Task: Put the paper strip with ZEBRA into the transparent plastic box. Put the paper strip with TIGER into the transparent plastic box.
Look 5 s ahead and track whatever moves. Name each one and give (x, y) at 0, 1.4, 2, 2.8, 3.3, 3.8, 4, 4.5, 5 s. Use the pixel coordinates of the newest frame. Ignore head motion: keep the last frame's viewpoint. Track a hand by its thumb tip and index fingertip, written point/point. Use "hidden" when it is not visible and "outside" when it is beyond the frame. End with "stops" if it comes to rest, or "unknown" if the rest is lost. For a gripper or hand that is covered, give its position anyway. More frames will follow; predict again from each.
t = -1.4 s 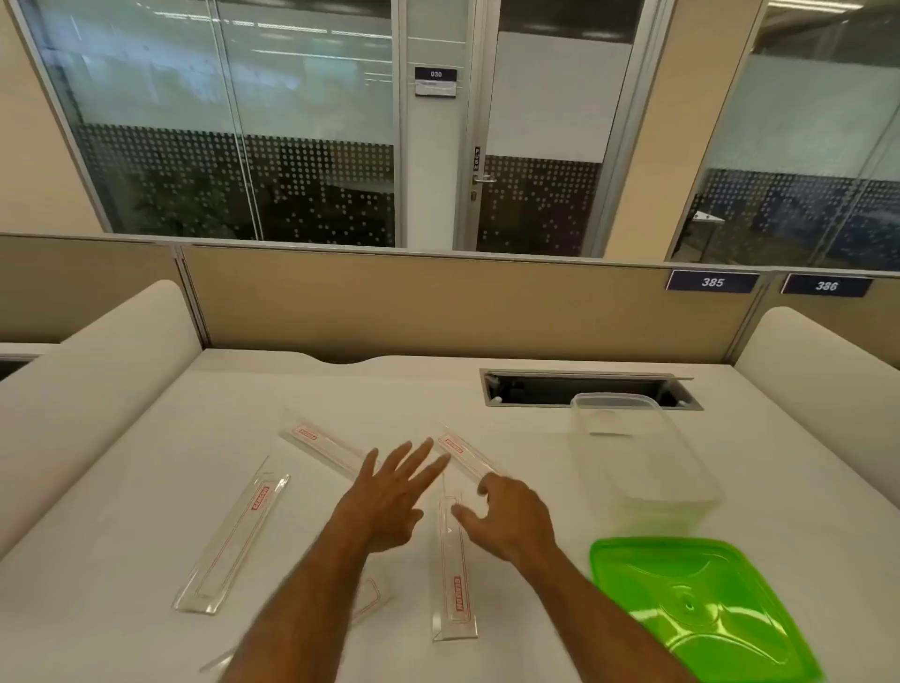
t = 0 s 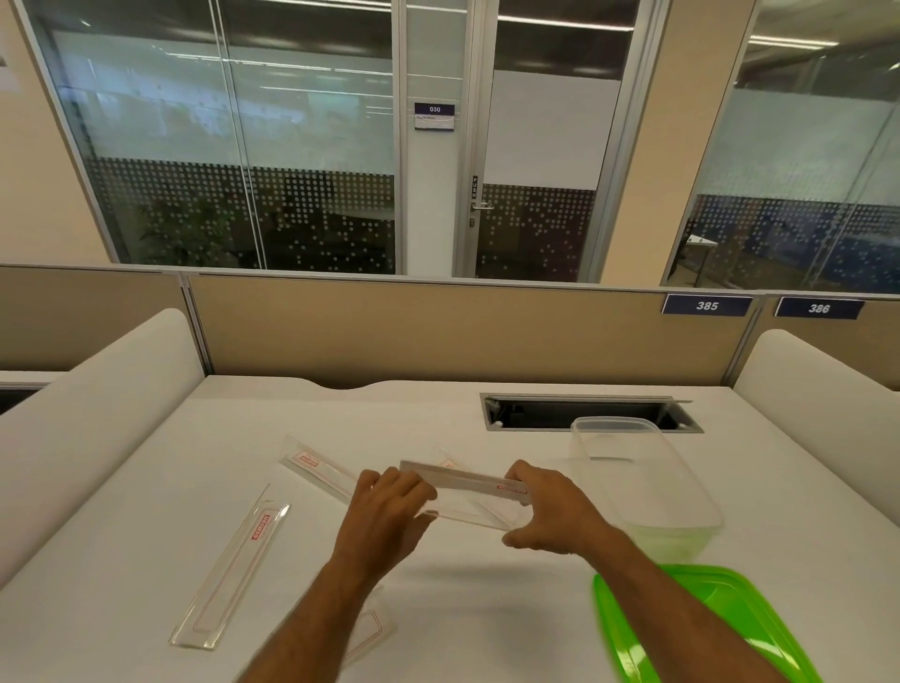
ZEBRA paper strip in clear holder: (467, 491) (466, 498) (554, 458) (633, 482) (632, 491) stops
TIGER paper strip in clear holder: (458, 466) (458, 466) (458, 466) (458, 466) (458, 466) (458, 466) (458, 466) (458, 466) (478, 481)
left hand: (434, 522)/(429, 500) (429, 482)/(422, 474) (473, 474)/(448, 459) (481, 522)/(447, 484) (482, 520)/(447, 482) (483, 519)/(448, 482) (482, 517)/(448, 484) (480, 485)/(472, 445) (448, 486)/(459, 462)
right hand: (501, 541)/(505, 490) (498, 535)/(485, 482) (535, 481)/(551, 448) (611, 495)/(647, 484) (611, 500)/(644, 489) (612, 477)/(645, 481) (607, 444)/(629, 442) (498, 462)/(503, 441) (499, 510)/(498, 503)

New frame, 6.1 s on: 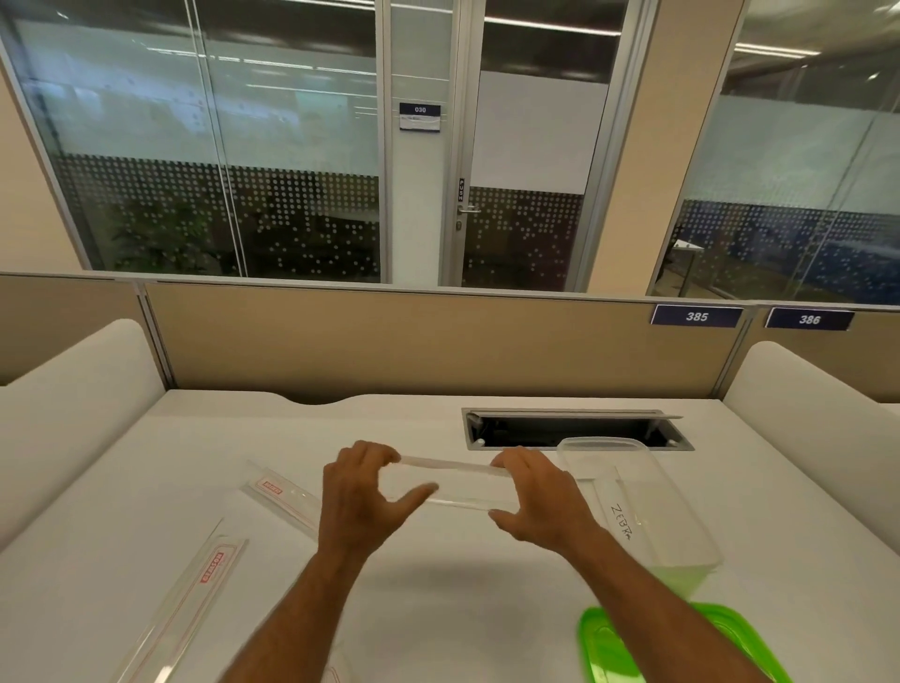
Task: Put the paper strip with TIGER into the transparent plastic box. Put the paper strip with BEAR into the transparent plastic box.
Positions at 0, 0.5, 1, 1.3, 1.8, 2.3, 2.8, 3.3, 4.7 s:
TIGER paper strip in clear holder: (450, 482) (453, 483) (459, 502) (458, 506) (490, 526) (617, 466) (630, 502) (621, 512) (617, 510)
left hand: (428, 482)/(393, 456) (408, 481)/(408, 478) (408, 495)/(405, 479) (409, 500)/(406, 482) (433, 492)/(424, 478) (451, 558)/(417, 518) (460, 577)/(427, 548) (460, 568)/(427, 522) (360, 489)/(346, 454)
right hand: (489, 518)/(495, 470) (504, 512)/(500, 475) (493, 538)/(484, 475) (489, 546)/(482, 483) (472, 550)/(482, 502) (591, 471)/(627, 459) (612, 513)/(643, 510) (612, 531)/(640, 522) (438, 463)/(455, 434)

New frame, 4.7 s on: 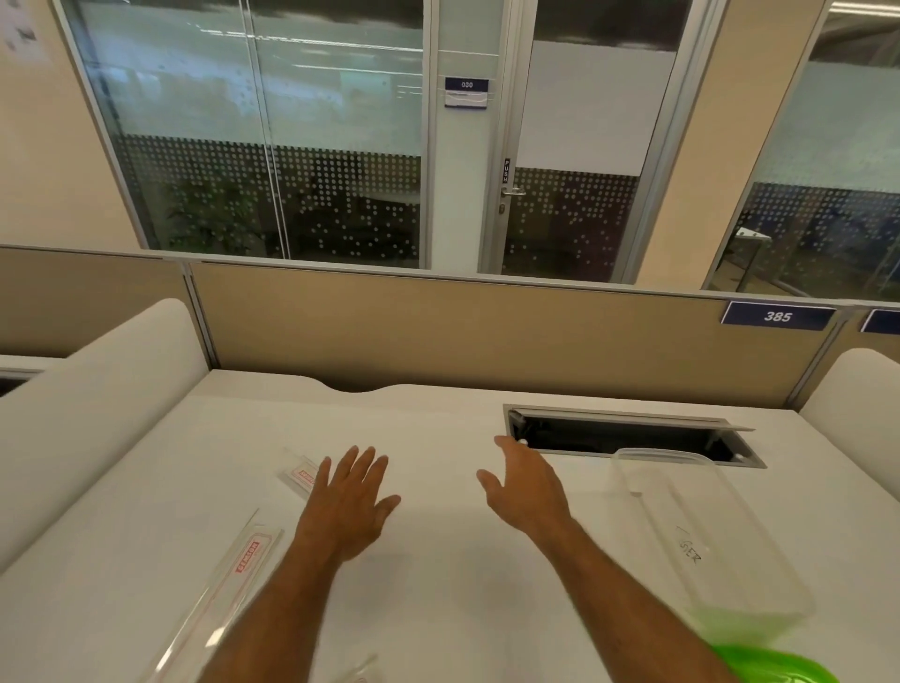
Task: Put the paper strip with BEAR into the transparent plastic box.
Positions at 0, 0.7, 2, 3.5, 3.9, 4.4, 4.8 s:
BEAR paper strip in clear holder: (300, 475) (330, 495) (432, 466) (512, 540) (591, 497) (686, 512) (659, 530)
left hand: (396, 490)/(382, 451) (301, 486)/(321, 458) (386, 487)/(398, 480) (430, 494)/(437, 479) (489, 539)/(453, 494) (487, 580)/(447, 528) (492, 576)/(450, 522)
right hand: (481, 468)/(499, 437) (354, 519)/(365, 510) (490, 447)/(489, 465) (493, 566)/(491, 521) (568, 494)/(595, 483) (658, 501)/(697, 507) (640, 534)/(675, 532)

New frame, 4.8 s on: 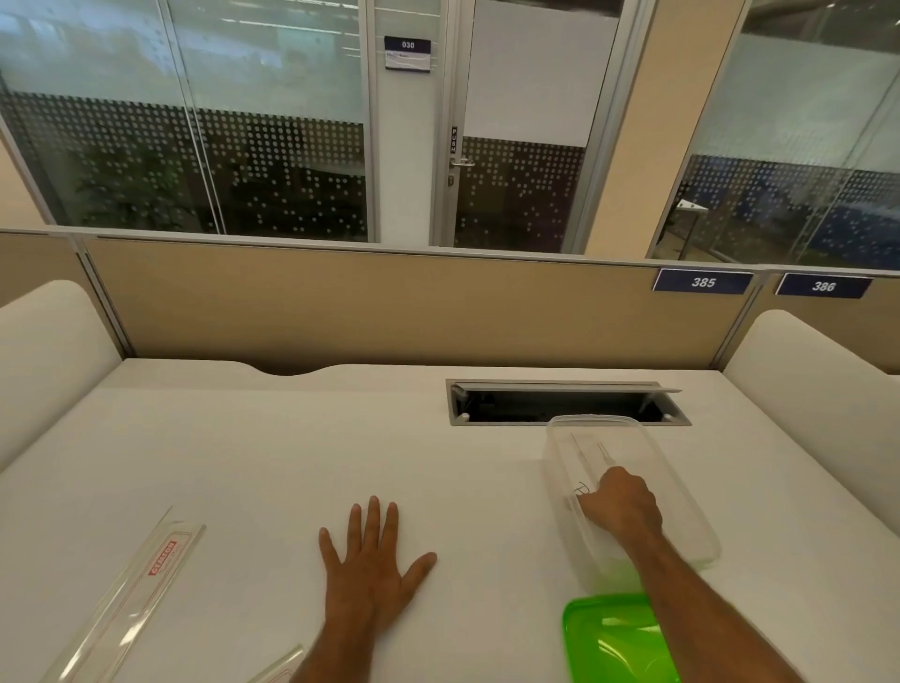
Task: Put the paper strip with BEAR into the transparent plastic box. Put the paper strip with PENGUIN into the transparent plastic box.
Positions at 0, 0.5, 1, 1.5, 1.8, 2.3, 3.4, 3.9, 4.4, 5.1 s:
BEAR paper strip in clear holder: (588, 493) (584, 503) (582, 505) (578, 512) stops
PENGUIN paper strip in clear holder: (280, 666) (280, 666) (280, 666) (280, 666) (280, 666) (280, 666) (302, 654) (332, 630) (355, 587) (372, 527)
left hand: (427, 552)/(387, 502) (428, 551)/(387, 501) (430, 551)/(388, 502) (430, 539)/(382, 469) (393, 555)/(344, 478) (281, 619)/(267, 558) (283, 629)/(288, 646) (291, 630)/(296, 630) (308, 543)/(286, 496) (390, 567)/(370, 515)
right hand: (571, 498)/(604, 493) (581, 508)/(601, 500) (572, 500)/(602, 497) (518, 455)/(544, 414) (446, 504)/(470, 446) (297, 638)/(307, 559) outside/(342, 596) (387, 608)/(395, 566) (402, 616)/(395, 547) (387, 532)/(418, 470)

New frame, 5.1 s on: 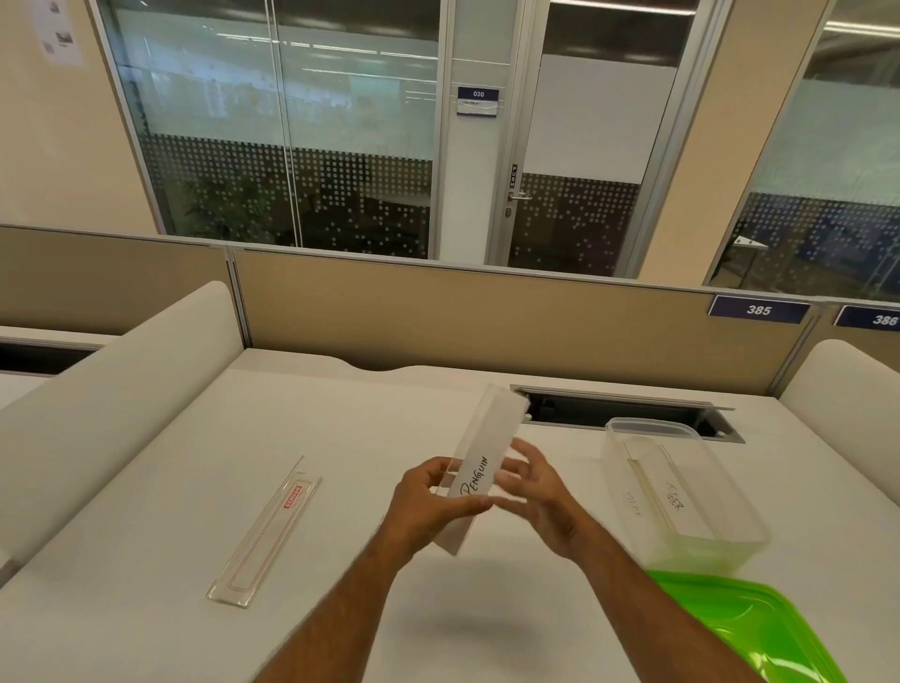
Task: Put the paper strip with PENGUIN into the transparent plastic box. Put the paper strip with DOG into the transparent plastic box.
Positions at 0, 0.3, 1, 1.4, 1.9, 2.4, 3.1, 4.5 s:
PENGUIN paper strip in clear holder: (478, 469) (491, 488) (486, 474) (491, 484) (507, 503) (614, 449) (641, 486) (633, 492)
left hand: (492, 499)/(470, 466) (488, 516)/(474, 484) (450, 470)/(445, 464) (460, 473)/(452, 470) (474, 472)/(464, 452) (468, 511)/(435, 472) (475, 522)/(441, 478) (467, 505)/(429, 454)
right hand: (490, 473)/(505, 440) (529, 444)/(533, 421) (534, 468)/(539, 447) (515, 499)/(517, 466) (492, 528)/(488, 483) (590, 449)/(622, 438) (624, 479)/(661, 482) (549, 439)/(566, 408)

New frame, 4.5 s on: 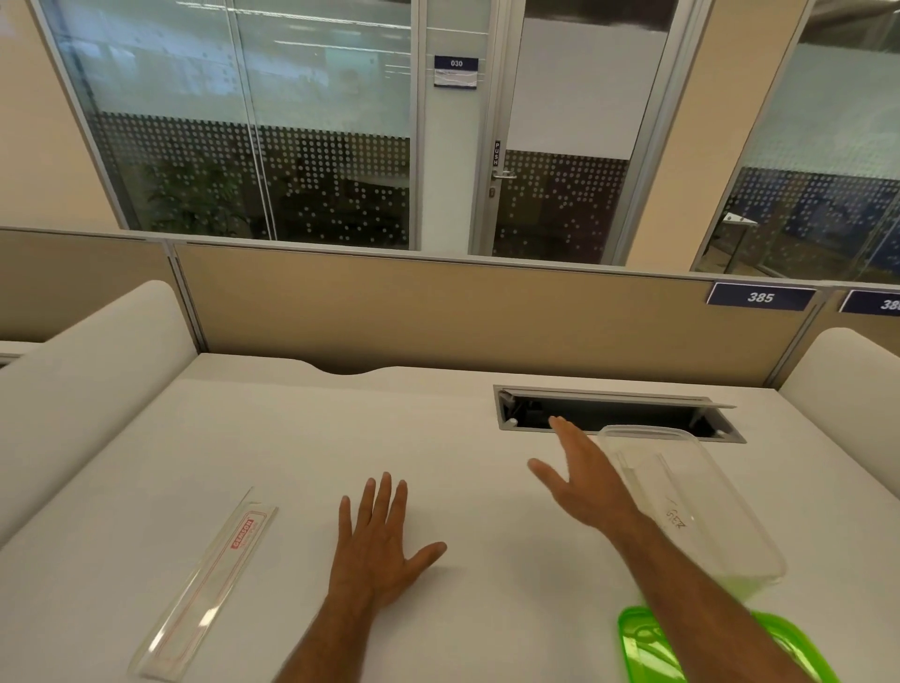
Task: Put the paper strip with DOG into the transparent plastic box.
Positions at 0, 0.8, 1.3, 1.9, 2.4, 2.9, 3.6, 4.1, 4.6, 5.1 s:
DOG paper strip in clear holder: (207, 587) (207, 587) (207, 587) (244, 561) (320, 551) (368, 537) (403, 488) (423, 494) (438, 505) (438, 493)
left hand: (440, 541)/(398, 478) (285, 540)/(243, 471) (204, 574)/(182, 561) (236, 552)/(234, 557) (293, 524)/(295, 547) (329, 521)/(332, 512) (440, 512)/(407, 481) (448, 527)/(410, 490) (412, 526)/(407, 497) (396, 494)/(396, 489)
right hand: (534, 460)/(553, 420) (297, 519)/(306, 474) (226, 551)/(204, 522) (264, 553)/(265, 518) (355, 549)/(355, 491) (406, 532)/(407, 493) (402, 549)/(422, 480) (450, 474)/(469, 437) (495, 471)/(496, 447) (497, 487)/(501, 458)

